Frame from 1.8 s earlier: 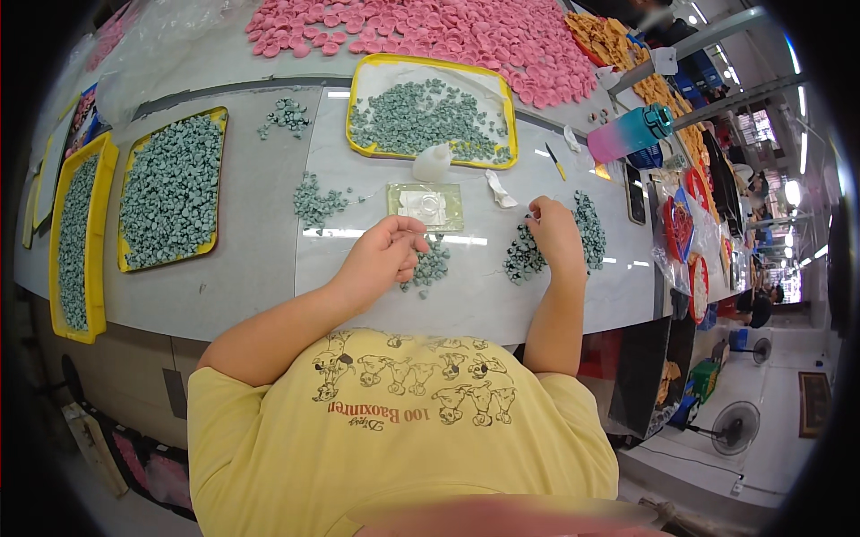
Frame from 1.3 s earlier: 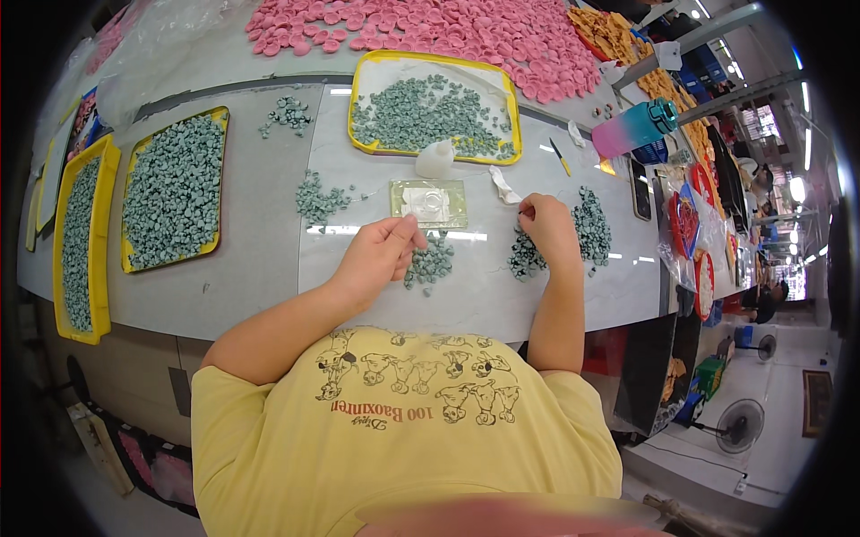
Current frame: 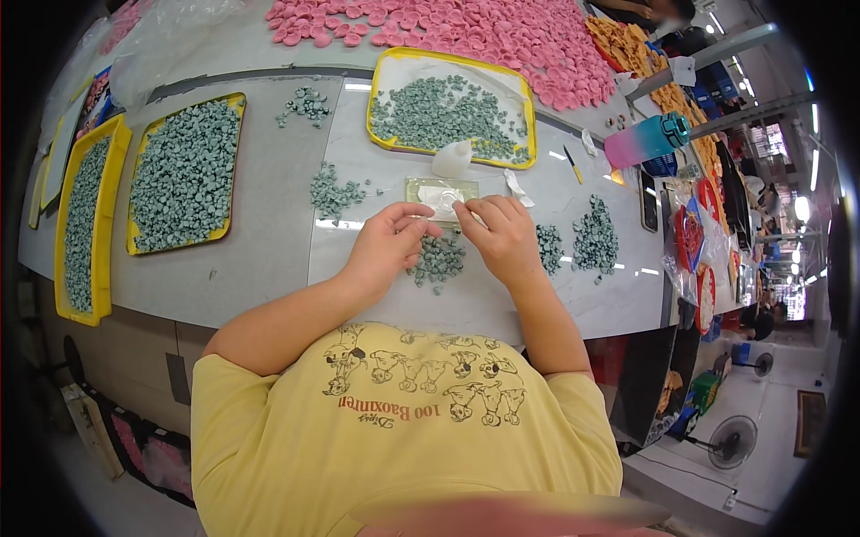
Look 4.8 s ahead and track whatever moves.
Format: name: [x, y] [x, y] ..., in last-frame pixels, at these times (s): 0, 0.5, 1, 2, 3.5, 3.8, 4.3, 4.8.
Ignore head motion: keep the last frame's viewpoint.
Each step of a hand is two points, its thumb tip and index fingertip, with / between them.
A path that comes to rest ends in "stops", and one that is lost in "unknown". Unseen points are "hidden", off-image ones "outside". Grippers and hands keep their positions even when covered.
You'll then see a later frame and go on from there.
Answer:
small dark green plastic piece: hidden [454, 211] [444, 228] [447, 231] [460, 227] [458, 223] [459, 227] [482, 205]
small pale green plastic piece: hidden hidden [437, 228] [443, 231] [454, 226] [454, 222] [457, 226] hidden
left hand: [425, 222]/[430, 216] [421, 216]/[425, 231] [431, 223]/[431, 239] [437, 228]/[432, 239] [447, 227]/[447, 246] [446, 221]/[448, 237] [451, 228]/[449, 239] [461, 223]/[459, 235]
right hand: [471, 224]/[462, 208] [463, 224]/[464, 215] [453, 240]/[454, 231] [451, 241]/[455, 234] [465, 235]/[468, 224] [465, 232]/[469, 222] [467, 235]/[470, 226] [490, 216]/[491, 209]

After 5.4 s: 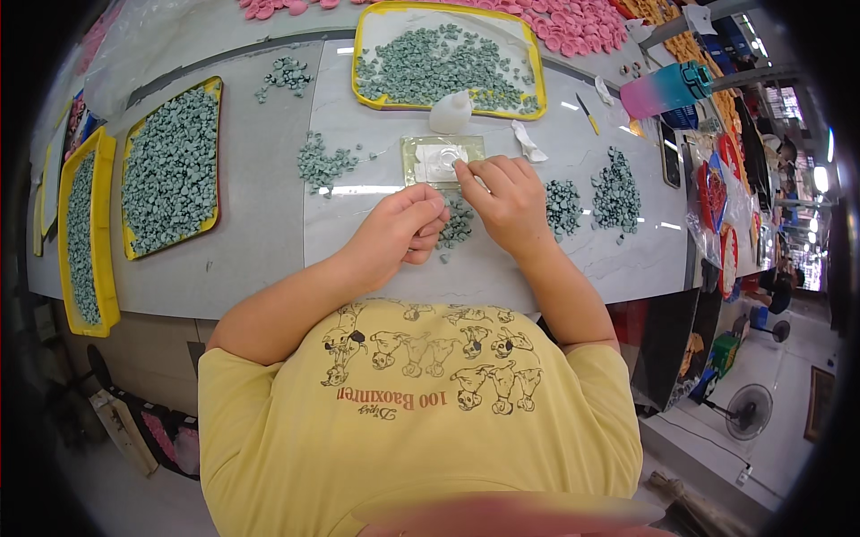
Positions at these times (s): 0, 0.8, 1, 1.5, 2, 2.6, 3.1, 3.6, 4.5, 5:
small dark green plastic piece: [468, 178] [455, 194] [451, 195] [454, 199] [459, 199] [446, 197] [448, 204] hidden hidden hidden
left hand: [440, 203]/[438, 214] [436, 198]/[442, 213] [437, 198]/[441, 212] [443, 199]/[442, 217] [446, 212]/[442, 213] [431, 203]/[425, 218] [437, 209]/[427, 226] [449, 216]/[449, 227] [443, 198]/[462, 214] [445, 194]/[455, 212]
right hand: [474, 186]/[464, 169] [463, 204]/[465, 194] [463, 209]/[463, 199] [461, 211]/[467, 206] [464, 214]/[467, 203] [458, 209]/[455, 196] [456, 219]/[454, 206] [548, 185]/[543, 174] [477, 196]/[469, 176] [470, 207]/[457, 188]

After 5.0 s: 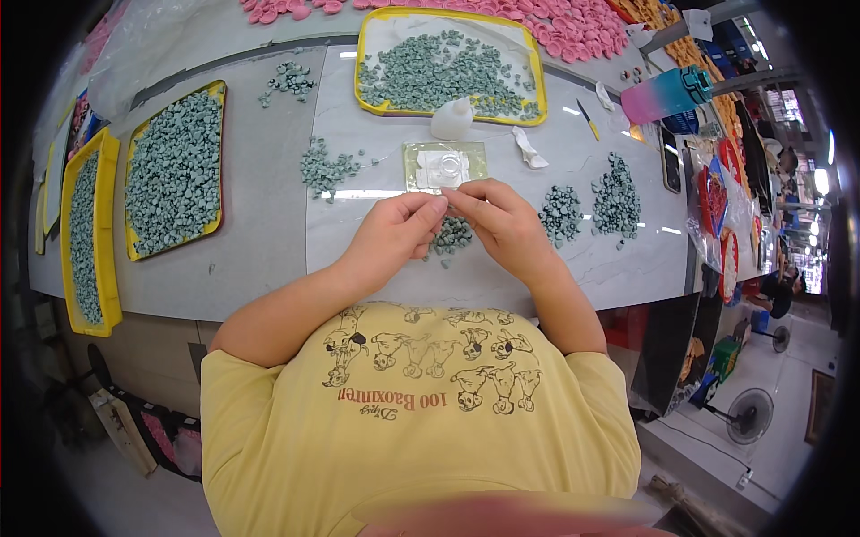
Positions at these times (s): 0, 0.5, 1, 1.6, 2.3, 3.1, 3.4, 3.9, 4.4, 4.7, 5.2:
small dark green plastic piece: [457, 193] [456, 199] [455, 193] [453, 186] [470, 188] [470, 186] [470, 187] [470, 186] [480, 180] [478, 184] [491, 177]
left hand: [439, 201]/[448, 218] [443, 210]/[445, 222] [437, 216]/[443, 229] [419, 198]/[430, 197] [436, 197]/[448, 194] [433, 194]/[440, 188] [433, 192]/[435, 200] [423, 184]/[426, 209] [430, 188]/[431, 211] [437, 188]/[438, 211] [444, 188]/[446, 210]
right hand: [463, 213]/[450, 195] [467, 210]/[465, 197] [472, 194]/[461, 173] [465, 198]/[462, 187] [478, 200]/[477, 191] [480, 192]/[479, 194] [478, 195]/[478, 193] [478, 200]/[480, 194] [488, 193]/[488, 187] [487, 196]/[489, 190] [498, 190]/[499, 186]

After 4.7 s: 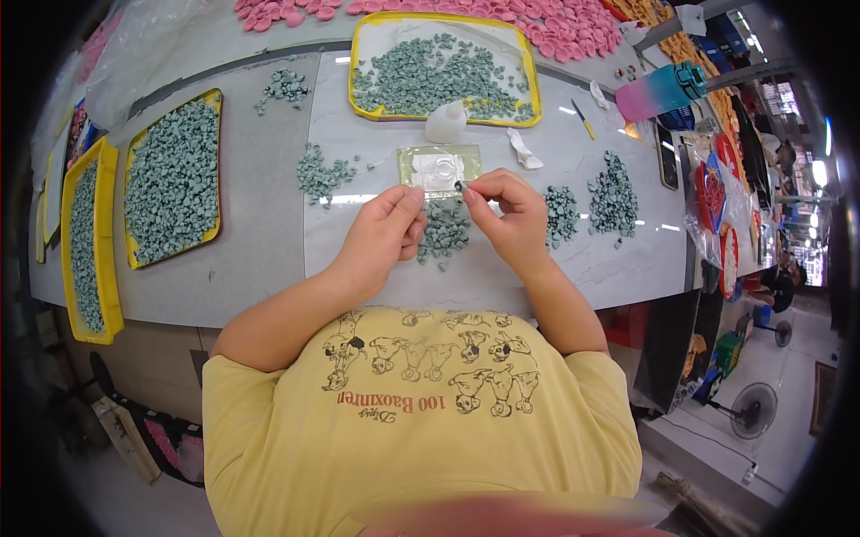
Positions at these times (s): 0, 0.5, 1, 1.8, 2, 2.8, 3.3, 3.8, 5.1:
small dark green plastic piece: [458, 185] [471, 178] [465, 185] hidden hidden [410, 212] [401, 213] [409, 210] hidden
left hand: [417, 191]/[419, 213] [424, 191]/[427, 212] [421, 191]/[424, 211] [416, 194]/[415, 216] [410, 192]/[412, 214] [389, 190]/[386, 221] [391, 196]/[380, 222] [390, 195]/[395, 216] [443, 217]/[462, 210]
right hand: [468, 197]/[469, 191] [479, 191]/[479, 186] [475, 195]/[475, 189] [467, 198]/[456, 178] [464, 198]/[456, 180] [416, 212]/[416, 216] [411, 222]/[410, 214] [420, 219]/[417, 211] [587, 194]/[584, 184]

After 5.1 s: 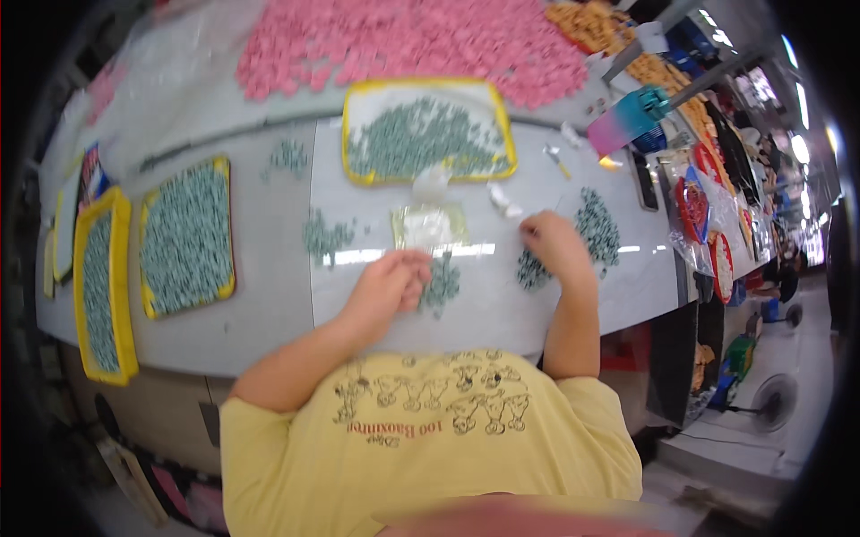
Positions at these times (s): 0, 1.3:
left hand: [413, 268]/[426, 262] [639, 363]/[638, 358]
right hand: [530, 235]/[528, 227] [685, 318]/[684, 309]

